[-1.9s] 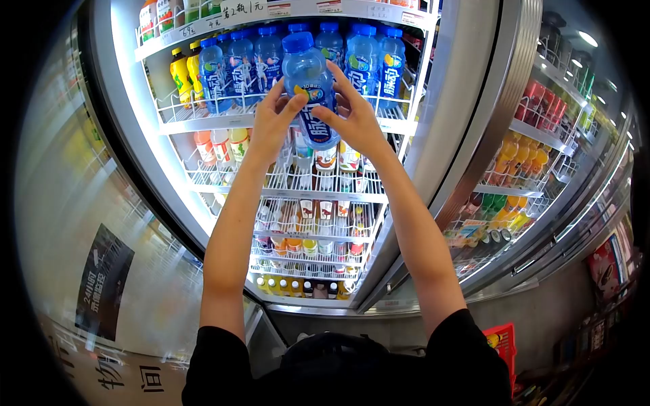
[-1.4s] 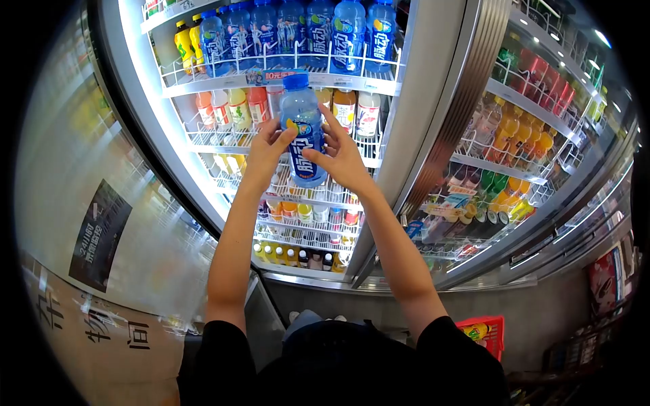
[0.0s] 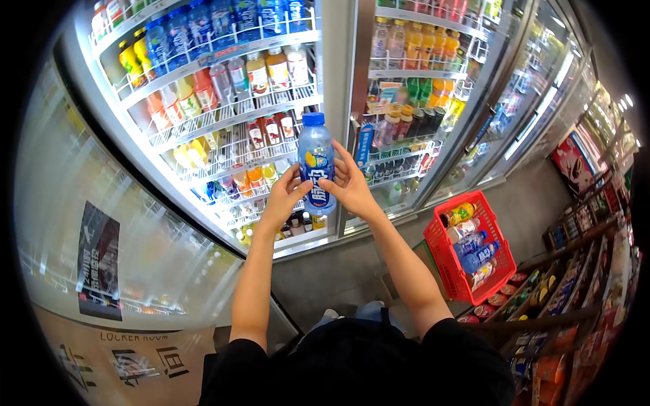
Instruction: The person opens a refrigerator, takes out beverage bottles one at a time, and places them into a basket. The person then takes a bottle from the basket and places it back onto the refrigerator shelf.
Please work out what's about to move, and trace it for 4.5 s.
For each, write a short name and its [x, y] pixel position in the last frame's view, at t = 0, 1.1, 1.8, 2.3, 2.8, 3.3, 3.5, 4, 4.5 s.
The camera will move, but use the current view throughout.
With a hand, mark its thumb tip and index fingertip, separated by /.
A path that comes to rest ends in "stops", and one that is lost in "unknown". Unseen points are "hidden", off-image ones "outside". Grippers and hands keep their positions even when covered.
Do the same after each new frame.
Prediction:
blue drink bottle with orange fruit label: [317, 165] [477, 225] [496, 272] [487, 279] [492, 277] stops
glass refrigerator door with metal frame: [127, 249] [127, 249] [127, 249] [127, 249] [127, 249] [127, 249] [127, 249] [127, 249] [252, 99]
left hand: [310, 183]/[301, 166] [485, 227]/[481, 218] [505, 267]/[503, 261] [494, 273]/[493, 268] [496, 272]/[496, 266] [467, 200]/[466, 194] [437, 177]/[434, 170] [340, 143]/[333, 140] [337, 121]/[341, 140]
right hand: [321, 183]/[335, 143] [492, 232]/[501, 220] [507, 270]/[515, 271] [500, 276]/[505, 279] [507, 272]/[513, 271] [500, 216]/[502, 209] [476, 189]/[476, 179] [390, 142]/[382, 138] [374, 126]/[363, 125]

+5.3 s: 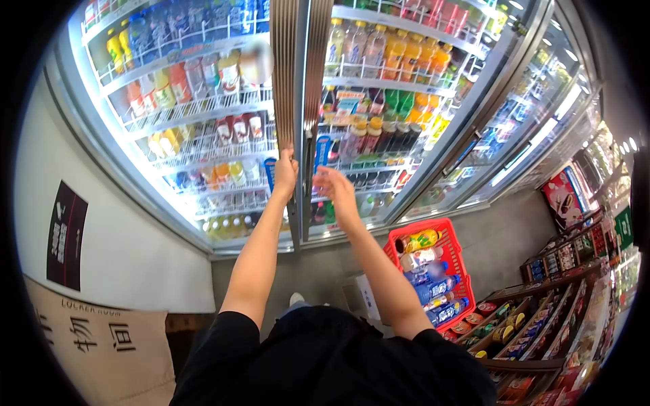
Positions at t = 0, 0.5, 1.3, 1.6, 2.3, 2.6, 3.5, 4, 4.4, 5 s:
blue drink bottle with green lime label: [242, 14] [242, 14] [242, 14] [242, 14] [242, 14] [242, 14] [242, 14] [242, 14] [244, 4] outside
glass refrigerator door with metal frame: [198, 122] [186, 165] [160, 173] [153, 171] [69, 219] [68, 199] stops
left hand: [286, 149]/[290, 169] [273, 218]/[283, 241] [258, 173]/[279, 182] [227, 203]/[260, 193] [135, 175]/[194, 167] [157, 64]/[202, 77] [187, 15]/[210, 17] outside/[223, 3] [235, 4]/[231, 7] [226, 12]/outside
right hand: [333, 171]/[319, 170] [338, 203]/[320, 200] [352, 191]/[327, 183] [343, 180]/[316, 174] [293, 122]/[270, 121] [261, 70]/[245, 75] [253, 14]/[255, 10] [248, 5]/[255, 1] [247, 5]/[253, 3] [233, 13]/outside

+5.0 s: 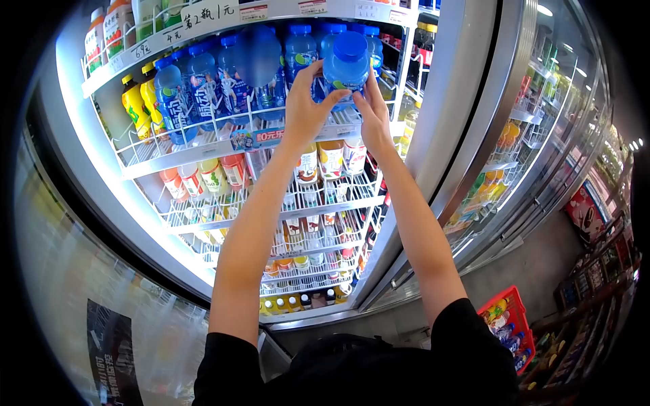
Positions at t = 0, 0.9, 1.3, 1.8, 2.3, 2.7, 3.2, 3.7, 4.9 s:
blue drink bottle with green lime label: [346, 67] [367, 107] [406, 155] [492, 240] [509, 310] [504, 319] [509, 323] stops
left hand: [347, 92]/[321, 63] [342, 111]/[347, 102] [382, 173]/[386, 147] [484, 264]/[485, 236] [513, 319]/[510, 302] [506, 322]/[502, 313] [514, 321]/[512, 314] [513, 326]/[512, 318] [511, 327]/[513, 317]
right hand: [357, 95]/[369, 63] [374, 134]/[395, 102] [425, 196]/[441, 150] [505, 279]/[520, 242] [515, 325]/[525, 311] [510, 329]/[517, 322] [511, 328]/[516, 325] [509, 334]/[509, 334] [513, 349]/[519, 344]

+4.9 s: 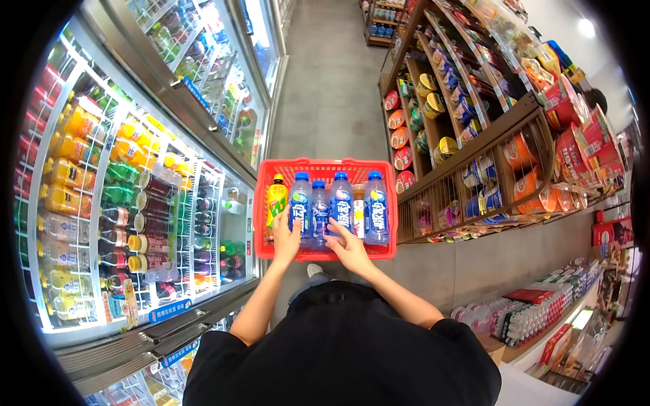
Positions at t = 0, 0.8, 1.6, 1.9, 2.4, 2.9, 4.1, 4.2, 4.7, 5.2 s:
blue drink bottle with orange fruit label: [377, 209] [377, 209] [374, 211] [375, 212] [378, 212] [369, 216] [193, 335] [185, 333] [169, 345] [180, 340]
glass refrigerator door with metal frame: [147, 388] [147, 388] [147, 388] [147, 388] [147, 388] [147, 388] [147, 388] outside outside outside
left hand: [298, 220]/[288, 206] [364, 213]/[363, 204] [381, 212]/[374, 210] [384, 211]/[373, 210] [386, 216]/[373, 213] [374, 229]/[359, 220] [169, 370]/[163, 367] [157, 364]/[159, 355] [151, 361]/[166, 357] [193, 384]/[209, 386]
right hand: [329, 241]/[332, 219] [398, 227]/[400, 214] [384, 220]/[392, 206] [385, 223]/[393, 207] [392, 228]/[399, 206] [383, 232]/[379, 211] [205, 360]/[187, 334] [197, 356]/[179, 330] [178, 362]/[160, 342] [192, 360]/[172, 337]

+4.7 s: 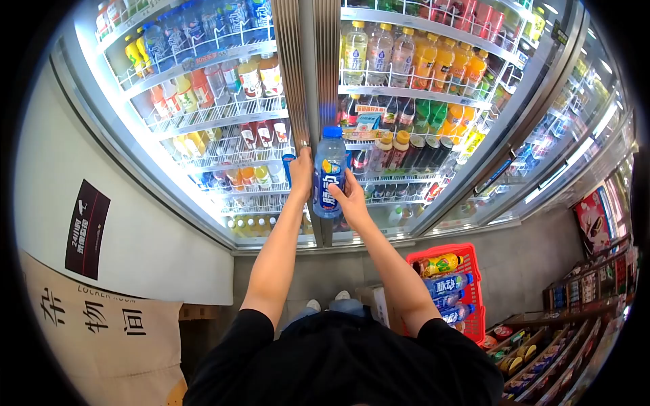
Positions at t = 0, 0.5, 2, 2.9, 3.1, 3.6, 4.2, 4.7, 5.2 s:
blue drink bottle with orange fruit label: [329, 174] [350, 196] [262, 271] [216, 204] [208, 138] [195, 75] outside outside [259, 2]
glass refrigerator door with metal frame: [208, 117] [204, 172] [103, 333] [99, 189] stops
left hand: [306, 148]/[313, 167] [297, 198]/[297, 216] [231, 258]/[235, 250] [212, 199]/[220, 174] [203, 143]/[214, 125] [196, 83]/[208, 69] [231, 4]/outside [254, 2]/outside [264, 7]/[262, 18]
right hand: [329, 187]/[339, 166] [350, 207]/[359, 185] [267, 283]/[287, 238] [223, 216]/[242, 173] [215, 153]/[238, 112] [206, 94]/[224, 55] [248, 8]/outside [257, 9]/outside [266, 15]/outside

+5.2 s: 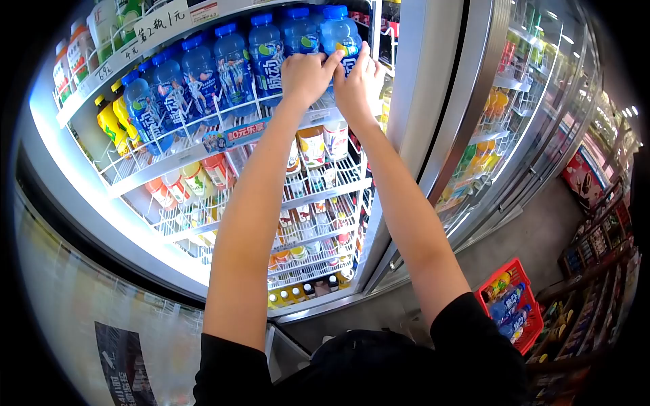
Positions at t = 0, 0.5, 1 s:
blue drink bottle with orange fruit label: [342, 47] [354, 47] [361, 54]
left hand: [343, 55]/[325, 68] [336, 57]/[328, 52] [343, 101]/[337, 77]
right hand: [337, 66]/[365, 45] [341, 63]/[370, 54] [361, 134]/[390, 105]

